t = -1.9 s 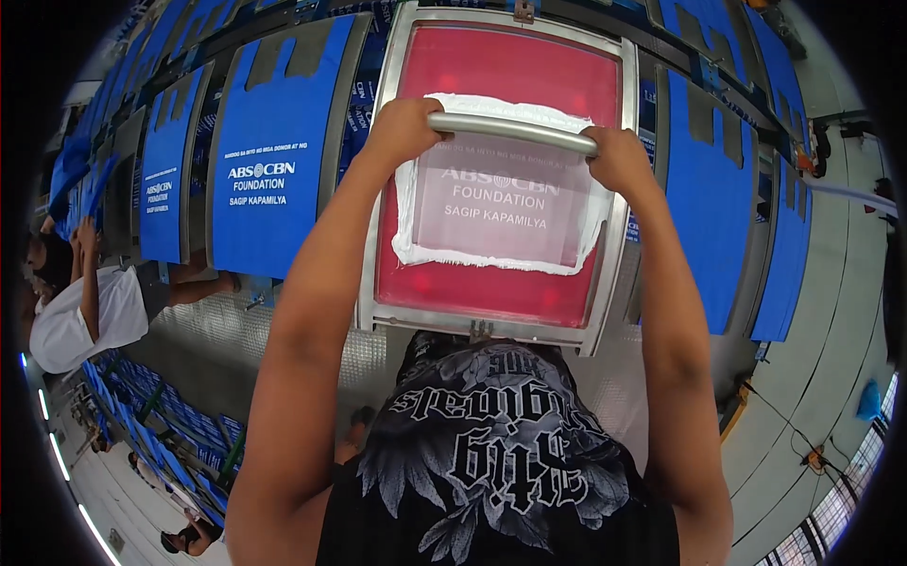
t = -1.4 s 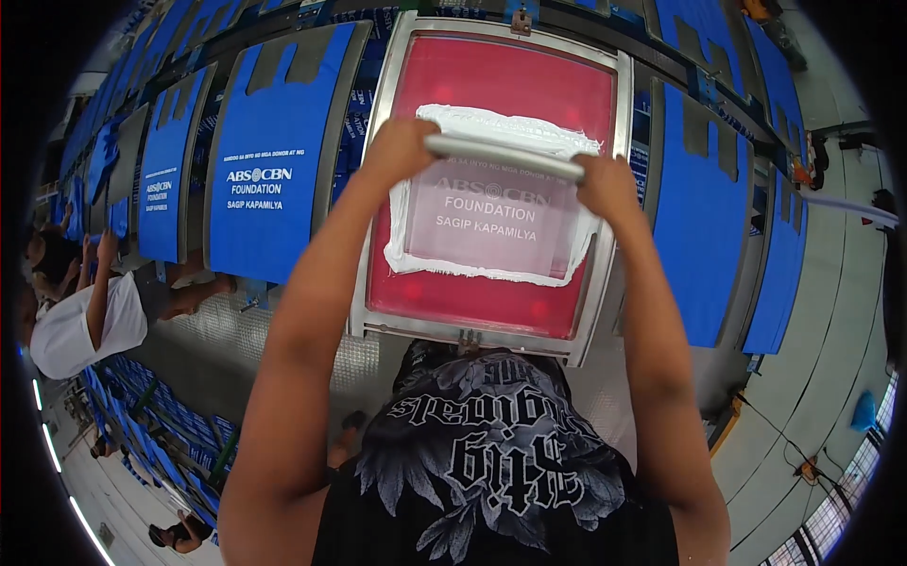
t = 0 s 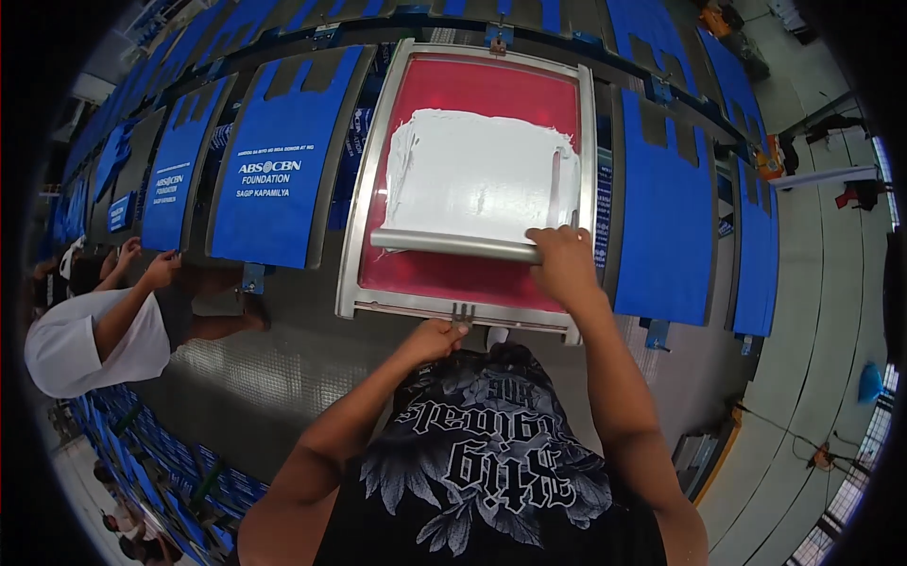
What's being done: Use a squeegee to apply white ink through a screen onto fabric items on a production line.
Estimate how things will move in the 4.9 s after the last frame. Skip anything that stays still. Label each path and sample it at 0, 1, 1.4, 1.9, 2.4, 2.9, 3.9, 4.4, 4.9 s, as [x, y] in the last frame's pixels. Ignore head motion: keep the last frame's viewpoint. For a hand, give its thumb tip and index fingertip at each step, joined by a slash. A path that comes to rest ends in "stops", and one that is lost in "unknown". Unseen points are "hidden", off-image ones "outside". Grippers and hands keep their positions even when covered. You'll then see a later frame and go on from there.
metal-handled squeegee: [461, 246] [638, 244] [665, 247] [663, 249] [673, 291] [669, 262] [673, 194] [670, 230] [667, 165]
red printing screen with aluminum frame: [478, 180] [630, 209] [656, 226] [652, 235] [653, 226] stops
left hand: [467, 327]/[455, 348] [520, 243]/[503, 231] [583, 251]/[561, 241] [582, 248]/[559, 235] [635, 290]/[638, 271] [619, 266]/[629, 245] [645, 191]/[637, 175] [631, 228]/[631, 211] [659, 293]/[641, 295]
right hand: [543, 266]/[534, 238] [693, 267]/[691, 256] [715, 267]/[713, 257] [712, 269]/[709, 260] [710, 309]/[703, 294] [709, 278]/[705, 263] [713, 217]/[702, 205] [710, 251]/[702, 235] [717, 191]/[705, 174]

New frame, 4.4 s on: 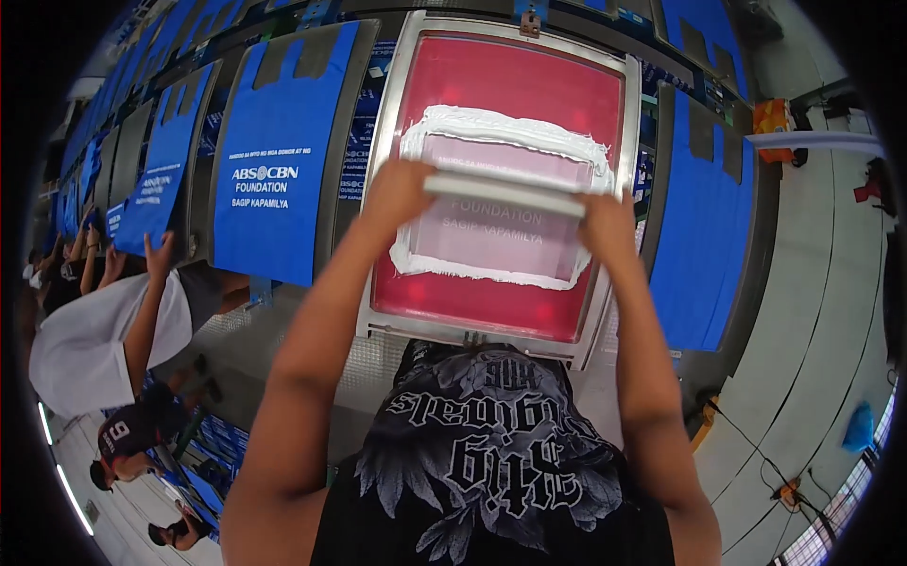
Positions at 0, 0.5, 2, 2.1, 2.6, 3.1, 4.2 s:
metal-handled squeegee: [503, 194] [511, 105] [492, 224] [506, 218] [679, 287] [687, 267] [695, 231]
red printing screen with aluminum frame: [500, 185] [500, 185] [488, 190] [504, 188] [668, 246] [669, 243] [669, 234]
left hand: [430, 197]/[433, 174] [446, 283]/[434, 282] [351, 230]/[345, 222] [358, 230]/[359, 218] [581, 282]/[569, 263] [593, 265]/[575, 250] [648, 230]/[660, 210]
right hand: [588, 223]/[576, 199] [603, 134]/[588, 110] [571, 248]/[573, 233] [586, 246]/[589, 230] [727, 317]/[727, 299] [733, 292]/[731, 277] [728, 253]/[729, 242]

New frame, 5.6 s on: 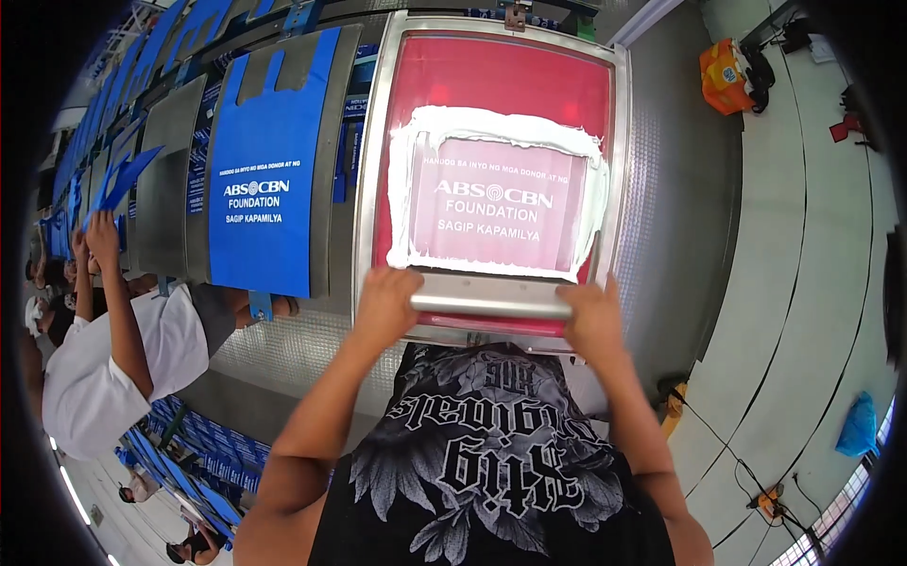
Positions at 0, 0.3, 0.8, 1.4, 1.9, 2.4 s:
metal-handled squeegee: [490, 299] [509, 144] [501, 104] [484, 221] [489, 264] [500, 225]
left hand: [408, 289]/[420, 270] [441, 148]/[435, 124] [467, 355]/[452, 360] [492, 365]/[487, 380] [479, 345]/[469, 358] [355, 241]/[353, 229]
right hand: [577, 318]/[561, 292] [595, 169]/[580, 150] [592, 130]/[584, 107] [563, 242]/[538, 214] [578, 287]/[583, 268] [577, 248]/[582, 226]

